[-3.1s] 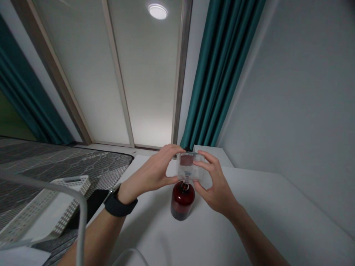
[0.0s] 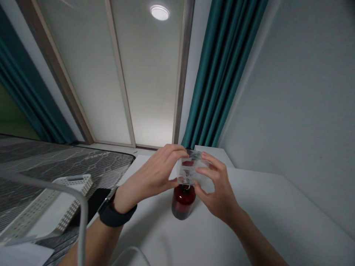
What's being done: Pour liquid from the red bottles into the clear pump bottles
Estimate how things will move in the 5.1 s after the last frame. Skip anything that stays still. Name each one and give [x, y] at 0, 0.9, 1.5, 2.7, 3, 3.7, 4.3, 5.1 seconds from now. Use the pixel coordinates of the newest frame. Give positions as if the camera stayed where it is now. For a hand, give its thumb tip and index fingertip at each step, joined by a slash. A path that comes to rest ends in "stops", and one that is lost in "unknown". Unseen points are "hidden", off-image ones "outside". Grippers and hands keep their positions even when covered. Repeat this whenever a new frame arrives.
clear square pump bottle: [190, 168] [190, 168] [189, 169] [191, 170] [190, 166] [202, 177] [202, 188] [205, 185]
left hand: [183, 176]/[191, 159] [183, 176]/[190, 161] [183, 177]/[188, 162] [182, 180]/[190, 156] [182, 174]/[187, 150] [183, 205]/[177, 175] [191, 210]/[181, 176] [189, 209]/[181, 181]
right hand: [199, 178]/[195, 170] [200, 178]/[195, 174] [200, 178]/[194, 175] [197, 181]/[193, 165] [195, 177]/[195, 159] [212, 178]/[209, 175] [213, 183]/[209, 178] [200, 194]/[210, 177]

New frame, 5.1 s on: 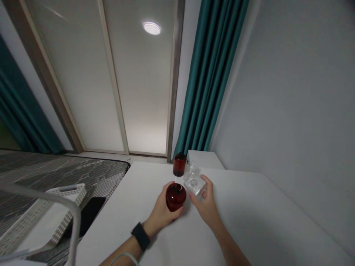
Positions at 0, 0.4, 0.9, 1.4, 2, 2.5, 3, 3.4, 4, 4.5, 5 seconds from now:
clear square pump bottle: [195, 185] [196, 188] [192, 188] [188, 181] [182, 178] [177, 178] [175, 179] [179, 177] [191, 193] stops
left hand: [182, 207]/[175, 183] [180, 208]/[174, 183] [181, 211]/[176, 186] [183, 212]/[176, 186] [183, 211]/[175, 186] [182, 213]/[175, 185] [181, 213]/[175, 185] [182, 211]/[175, 185] [180, 209]/[174, 184] [177, 208]/[172, 182] [174, 204]/[169, 179]
right hand: [191, 192]/[200, 177] [194, 195]/[196, 176] [194, 194]/[186, 180] [194, 190]/[182, 181] [196, 184]/[176, 183] [191, 182]/[173, 187] [189, 182]/[174, 190] [192, 183]/[177, 183] [189, 195]/[193, 180] [188, 194]/[193, 183] [199, 191]/[197, 180]

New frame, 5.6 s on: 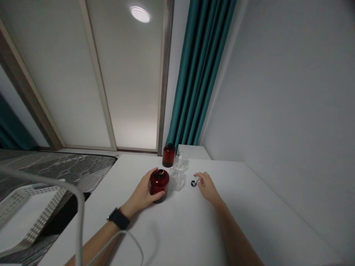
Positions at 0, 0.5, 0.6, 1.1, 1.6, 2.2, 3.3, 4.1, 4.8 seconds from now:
small black bottle cap: [194, 183] [194, 183] [194, 183] [194, 184] [190, 184] [187, 185] [171, 173] [160, 176] [161, 176]
left hand: [162, 190]/[158, 169] [162, 190]/[158, 169] [162, 190]/[158, 169] [162, 190]/[157, 169] [163, 190]/[159, 169] [163, 190]/[158, 169] [160, 188]/[157, 170] [161, 194]/[160, 177] [161, 194]/[161, 178]
right hand: [201, 183]/[193, 176] [200, 186]/[192, 178] [198, 187]/[192, 179] [194, 186]/[191, 181] [189, 187]/[187, 184] [187, 188]/[184, 185] [173, 175]/[173, 174] [165, 181]/[163, 177] [165, 181]/[162, 175]

